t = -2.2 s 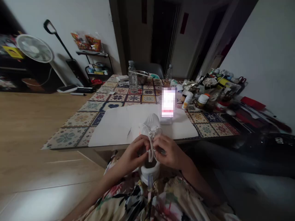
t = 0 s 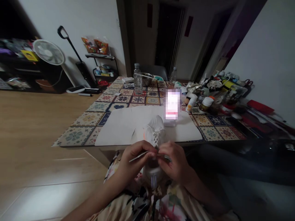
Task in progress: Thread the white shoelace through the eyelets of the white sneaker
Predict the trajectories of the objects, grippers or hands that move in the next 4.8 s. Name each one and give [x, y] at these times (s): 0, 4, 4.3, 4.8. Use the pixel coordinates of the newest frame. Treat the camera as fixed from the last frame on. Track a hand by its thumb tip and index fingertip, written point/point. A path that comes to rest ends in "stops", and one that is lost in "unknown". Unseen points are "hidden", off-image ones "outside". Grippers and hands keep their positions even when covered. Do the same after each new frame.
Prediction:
white shoelace: [156, 150] [155, 143] stops
left hand: [154, 153]/[155, 157] [157, 143]/[159, 146] [156, 145]/[154, 143] [153, 136]/[150, 130]
right hand: [158, 158]/[156, 157] [149, 148]/[152, 141] [158, 145]/[156, 145] [158, 157]/[159, 160]

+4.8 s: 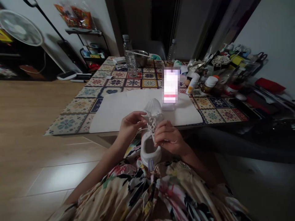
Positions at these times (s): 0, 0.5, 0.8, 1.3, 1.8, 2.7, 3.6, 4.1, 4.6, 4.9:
white shoelace: [152, 129] [152, 130] [155, 135] [150, 132] [152, 131] [151, 133] [148, 131] [151, 131] [149, 135] [149, 133]
left hand: [148, 122]/[145, 115] [147, 137]/[145, 135] [149, 136]/[150, 133] [138, 139]/[137, 146] [139, 145]/[140, 146] [153, 142]/[157, 141] [125, 121]/[126, 126] [141, 132]/[144, 134] [140, 142]/[139, 145] [139, 136]/[143, 138]
right hand: [153, 143]/[154, 146] [155, 137]/[156, 141] [166, 160]/[163, 163] [156, 142]/[156, 143] [179, 129]/[177, 129] [158, 139]/[154, 139] [188, 128]/[187, 133] [161, 134]/[163, 137] [165, 143]/[168, 146] [159, 137]/[161, 139]

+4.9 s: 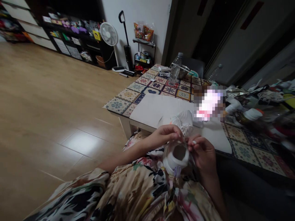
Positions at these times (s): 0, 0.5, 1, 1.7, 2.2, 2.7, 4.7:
white shoelace: [185, 138] [186, 136] [187, 136] [185, 136] [185, 140] [192, 133] [184, 132]
left hand: [181, 136]/[178, 140] [188, 144]/[188, 134] [189, 143]/[181, 142] [188, 139]/[179, 137] [182, 144]/[182, 139] [179, 141]/[179, 143] [178, 137]/[172, 136]
right hand: [193, 145]/[192, 148] [186, 141]/[186, 141] [191, 136]/[186, 138] [185, 140]/[186, 135] [188, 138]/[187, 139] [193, 137]/[191, 139] [185, 139]/[195, 139]

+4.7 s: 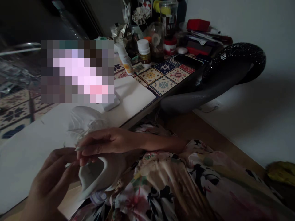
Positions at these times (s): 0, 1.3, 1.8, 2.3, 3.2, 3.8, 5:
white shoelace: [77, 150] [75, 153] [72, 158] [70, 156] [72, 160] [73, 157] hidden
right hand: [84, 157]/[78, 156] [82, 157]/[78, 152] [73, 170]/[77, 169] [72, 162]/[74, 156] [70, 176]/[64, 174] [79, 174]/[77, 173] unknown

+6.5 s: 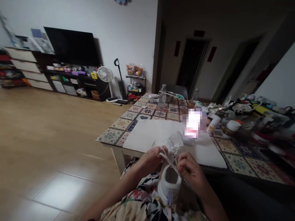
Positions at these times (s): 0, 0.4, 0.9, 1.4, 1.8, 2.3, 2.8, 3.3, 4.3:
white shoelace: [172, 161] [177, 158] [180, 164] [178, 163] [177, 162] [175, 156] [175, 159] [177, 160] [178, 159]
left hand: [160, 149]/[159, 159] [145, 146]/[142, 152] [183, 168]/[177, 169] [182, 171]/[181, 170] [181, 168]/[178, 170] [150, 137]/[147, 140] [166, 159]/[163, 165] [168, 169]/[166, 172] [180, 163]/[175, 164]
right hand: [181, 168]/[179, 173] [223, 160]/[218, 163] [179, 172]/[176, 171] [183, 172]/[180, 170] [181, 173]/[177, 171] [215, 159]/[214, 165] [185, 164]/[186, 170] [189, 174]/[189, 177] [180, 159]/[179, 161]

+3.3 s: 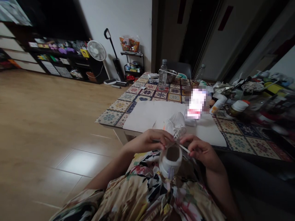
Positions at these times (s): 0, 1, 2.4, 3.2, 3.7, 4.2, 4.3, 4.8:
left hand: [167, 150]/[165, 152] [179, 144]/[174, 145] [176, 132]/[173, 127] [174, 149]/[173, 144] [173, 152]/[173, 152] [157, 146]/[156, 149] [150, 145]/[150, 148] [182, 152]/[178, 149]
right hand: [189, 154]/[188, 157] [180, 140]/[179, 142] [176, 149]/[173, 153] [195, 196]/[194, 195] [179, 150]/[177, 150] [211, 153]/[204, 158] [225, 147]/[218, 150] [179, 155]/[177, 153]

